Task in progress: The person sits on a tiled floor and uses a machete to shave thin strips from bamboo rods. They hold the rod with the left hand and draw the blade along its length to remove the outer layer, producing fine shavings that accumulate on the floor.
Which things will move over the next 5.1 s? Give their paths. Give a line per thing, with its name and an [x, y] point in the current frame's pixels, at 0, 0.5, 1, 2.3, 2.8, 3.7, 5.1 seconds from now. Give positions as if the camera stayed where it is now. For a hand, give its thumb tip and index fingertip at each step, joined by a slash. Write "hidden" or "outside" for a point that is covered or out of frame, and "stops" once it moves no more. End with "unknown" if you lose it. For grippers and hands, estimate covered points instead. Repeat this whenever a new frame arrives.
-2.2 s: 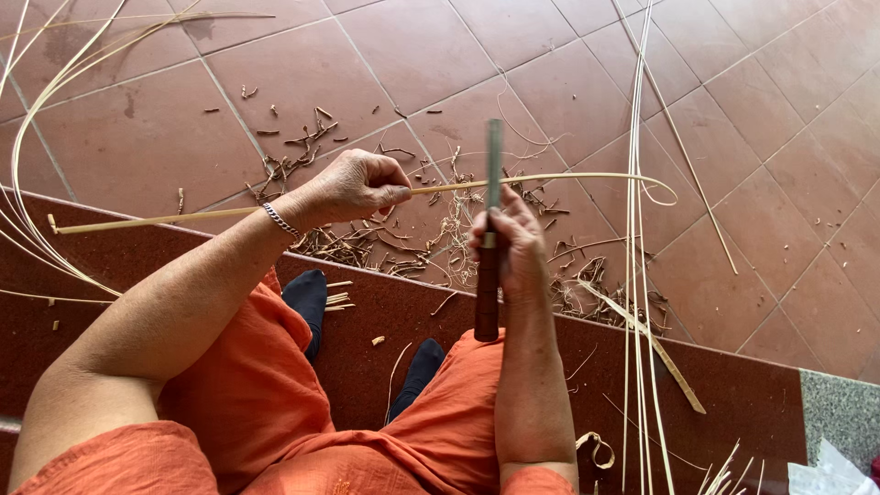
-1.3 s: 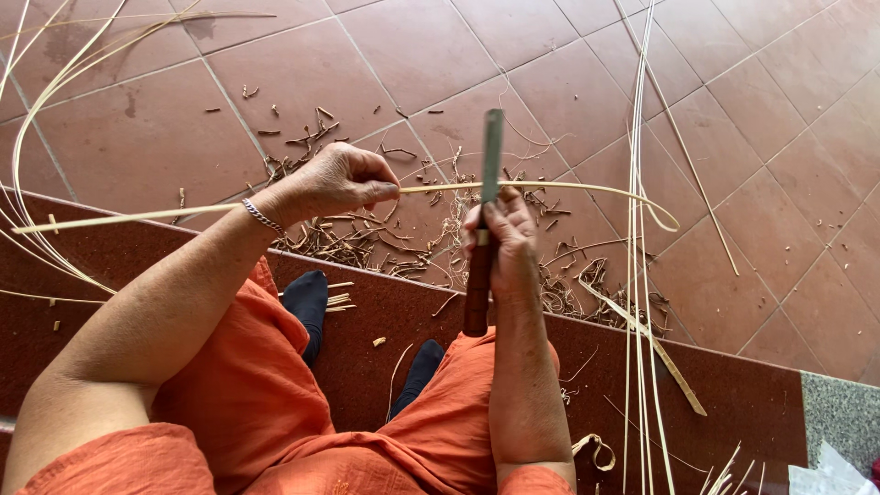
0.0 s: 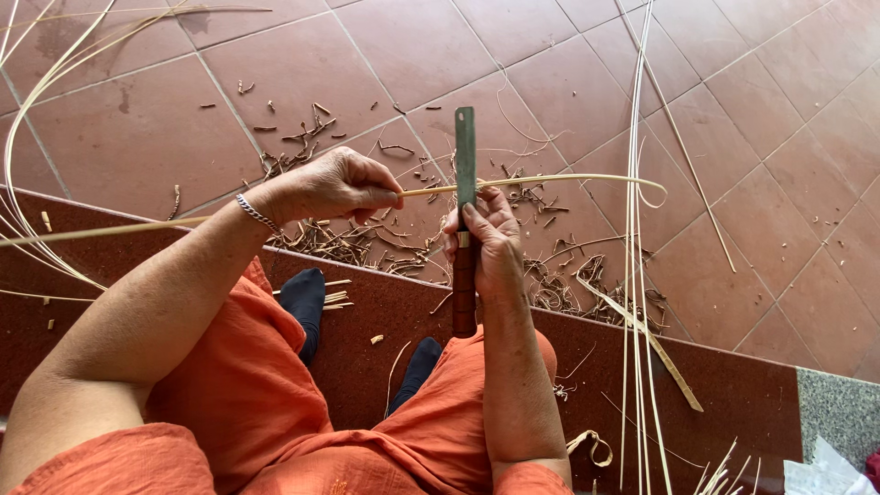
machete with wooden handle: [465, 224] [500, 218] [469, 220] [474, 219] [495, 218] [439, 228] [445, 231]
long thin bamboo strip: [401, 195] [368, 187] [377, 190] [382, 188] [390, 192] [407, 194] [427, 203]
left hand: [394, 203]/[399, 207] [356, 194]/[364, 196] [366, 195]/[373, 200] [375, 194]/[384, 192] [381, 195]/[387, 201] [398, 200]/[403, 200] [418, 212]/[428, 210]
right hand: [470, 204]/[472, 187] [506, 199]/[508, 186] [471, 200]/[477, 189] [477, 201]/[481, 197] [501, 197]/[503, 190] [446, 212]/[450, 192] [451, 215]/[455, 196]

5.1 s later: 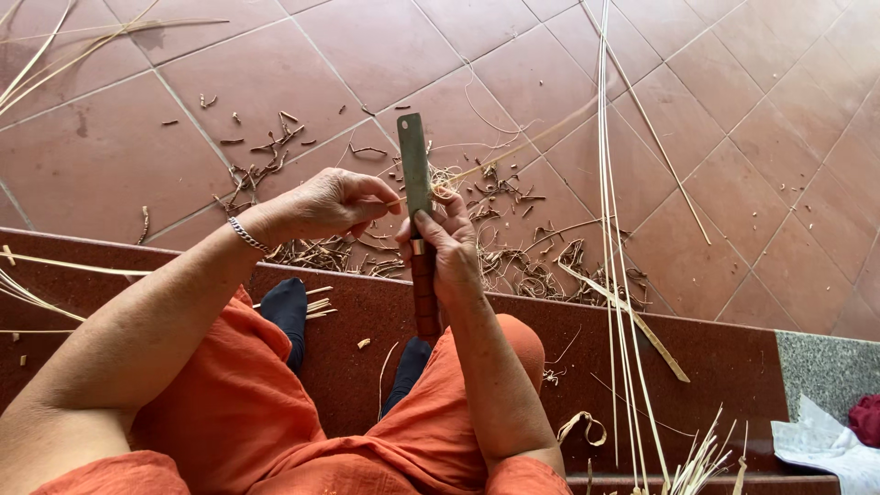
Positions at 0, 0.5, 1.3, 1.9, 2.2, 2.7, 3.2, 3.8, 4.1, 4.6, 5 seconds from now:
machete with wooden handle: [419, 228] [493, 214] [470, 219] [524, 221] [555, 227] [594, 251] [521, 237] [554, 224] [603, 230] [447, 226] [435, 232]
long thin bamboo strip: [399, 202] [340, 191] [371, 199] [316, 183] [295, 175] [270, 163] [338, 139] [337, 194] [276, 153] [388, 178] [403, 195]
left hand: [390, 211]/[400, 209] [329, 199]/[340, 205] [358, 206]/[368, 207] [300, 190]/[312, 188] [278, 181]/[292, 179] [255, 171]/[267, 163] [323, 146]/[337, 141] [341, 213]/[344, 203] [286, 166]/[287, 160] [385, 185]/[387, 198] [400, 195]/[397, 211]
right hand: [423, 212]/[426, 192] [501, 196]/[503, 180] [473, 202]/[475, 191] [532, 209]/[530, 199] [564, 215]/[564, 210] [611, 236]/[605, 229] [531, 215]/[524, 185] [568, 205]/[566, 179] [623, 213]/[623, 197] [445, 213]/[439, 171] [437, 220]/[427, 174]

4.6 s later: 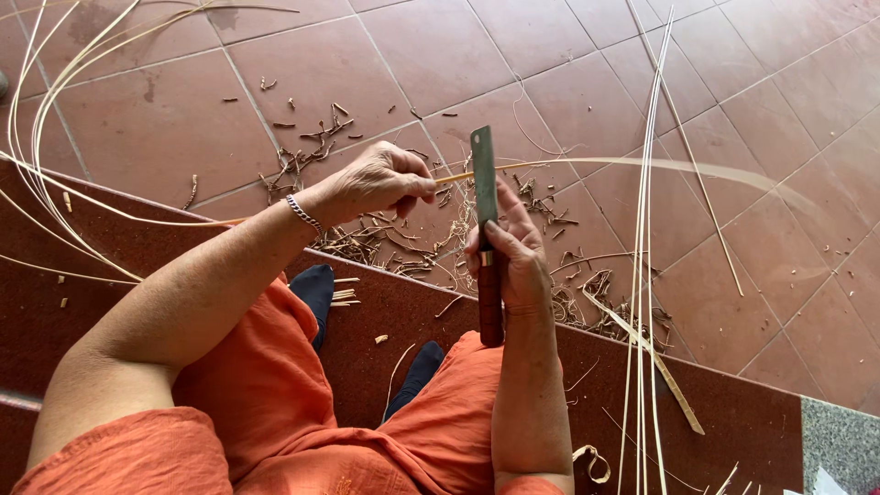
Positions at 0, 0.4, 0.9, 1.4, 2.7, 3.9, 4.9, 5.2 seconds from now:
machete with wooden handle: [487, 237] [473, 241] [602, 247] [543, 242] [457, 238] [521, 234] [469, 239] [490, 236]
long thin bamboo strip: [436, 182] [447, 200] [386, 147] [387, 188] [402, 212] [355, 206] [419, 218] [405, 217]
left hand: [432, 188]/[431, 201] [445, 200]/[439, 215] [386, 149]/[377, 147] [391, 192]/[387, 193] [401, 211]/[397, 224] [355, 203]/[353, 219] [418, 215]/[411, 235] [404, 216]/[396, 235]
right hand: [488, 224]/[487, 181] [478, 229]/[474, 183] [621, 227]/[634, 203] [549, 220]/[547, 200] [459, 216]/[458, 206] [529, 212]/[529, 211] [473, 222]/[473, 216] [495, 218]/[494, 215]

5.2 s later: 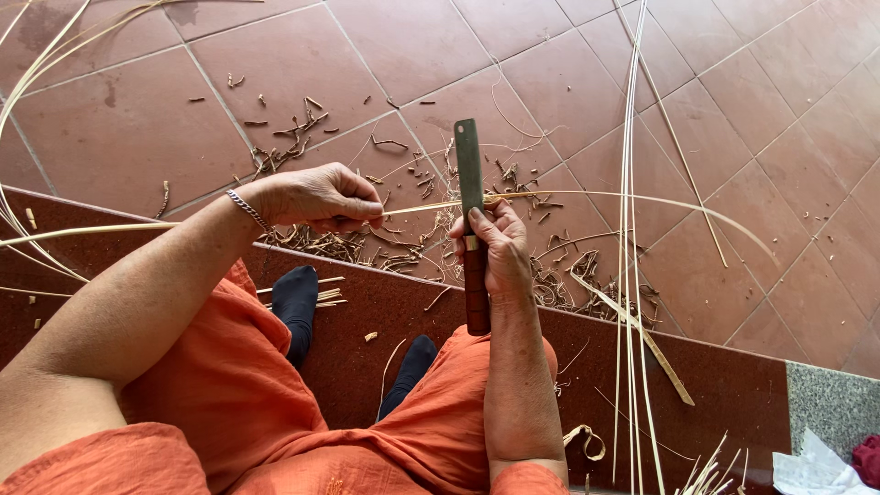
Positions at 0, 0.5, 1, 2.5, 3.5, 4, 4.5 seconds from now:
machete with wooden handle: [472, 227] [500, 224] [499, 227] [474, 236] [579, 215] [479, 232] [493, 218]
long thin bamboo strip: [384, 213] [349, 207] [349, 211] [376, 172] [260, 62] hidden hidden
left hand: [382, 212]/[376, 232] [350, 205]/[350, 221] [338, 204]/[346, 215] [378, 178]/[383, 175] [230, 3]/[265, 24] unknown
right hand: [475, 208]/[475, 205] [504, 203]/[506, 202] [503, 206]/[505, 205] [477, 214]/[464, 183] [590, 203]/[587, 164] [476, 207]/[470, 176] [492, 188]/[495, 159]

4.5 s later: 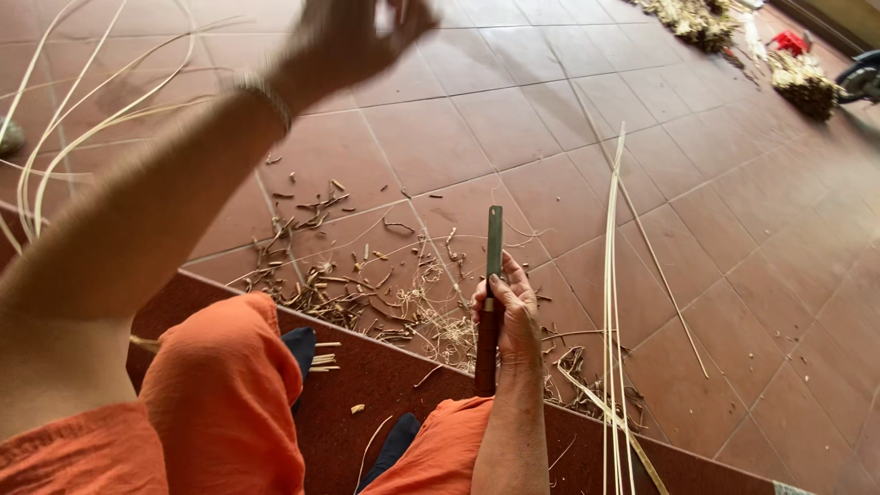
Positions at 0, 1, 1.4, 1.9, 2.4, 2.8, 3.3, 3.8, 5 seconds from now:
machete with wooden handle: [491, 300] [466, 283] [362, 275] [426, 335] [480, 340] [476, 347] [474, 351] [473, 348] [469, 345]
long thin bamboo strip: hidden [291, 194] [256, 245] [289, 193] [281, 178] [280, 161] [285, 173] [287, 176] [284, 180]
left hand: [436, 35]/[418, 44] [402, 207]/[403, 173] [538, 294]/[550, 255] [465, 284]/[469, 275] [451, 307]/[457, 297] [453, 307]/[453, 296] [456, 310]/[452, 305] [459, 310]/[457, 309] [453, 313]/[450, 314]
right hand: [492, 273]/[496, 248] [490, 252]/[479, 232] [345, 237]/[356, 206] [420, 279]/[414, 268] [512, 326]/[470, 293] [502, 338]/[464, 300] [500, 339]/[459, 301] [499, 338]/[462, 302] [493, 336]/[459, 313]

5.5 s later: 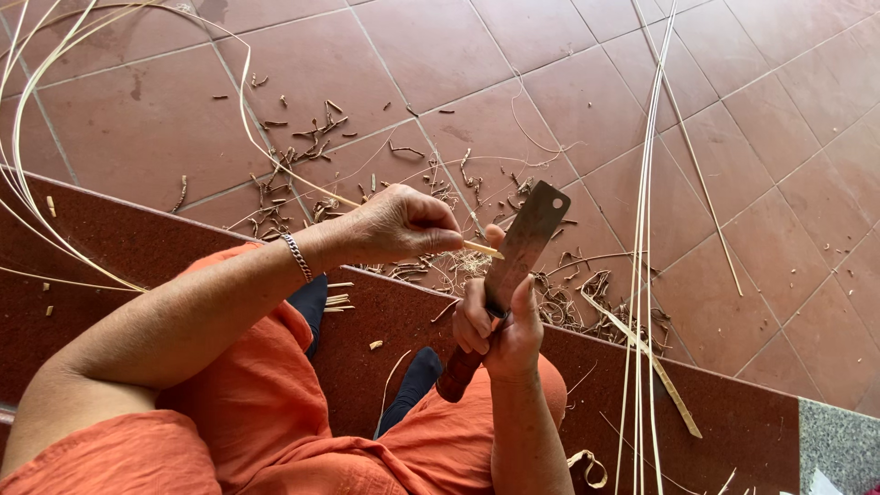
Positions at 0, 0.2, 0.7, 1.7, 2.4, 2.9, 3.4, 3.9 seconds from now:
machete with wooden handle: [502, 292] [502, 292] [493, 293] [486, 286] [488, 296] [552, 297] [576, 316] [567, 307]
left hand: [456, 247]/[457, 245] [458, 250]/[455, 244] [461, 256]/[455, 250] [460, 265]/[462, 255] [456, 269]/[450, 258] [458, 279]/[453, 267] [457, 298]/[460, 285] [461, 302]/[468, 288]
right hand: [534, 278]/[484, 238] [537, 275]/[472, 241] [525, 273]/[472, 244] [516, 272]/[464, 266] [523, 275]/[465, 254] [533, 299]/[502, 279] [537, 303]/[514, 295] [533, 294]/[508, 288]

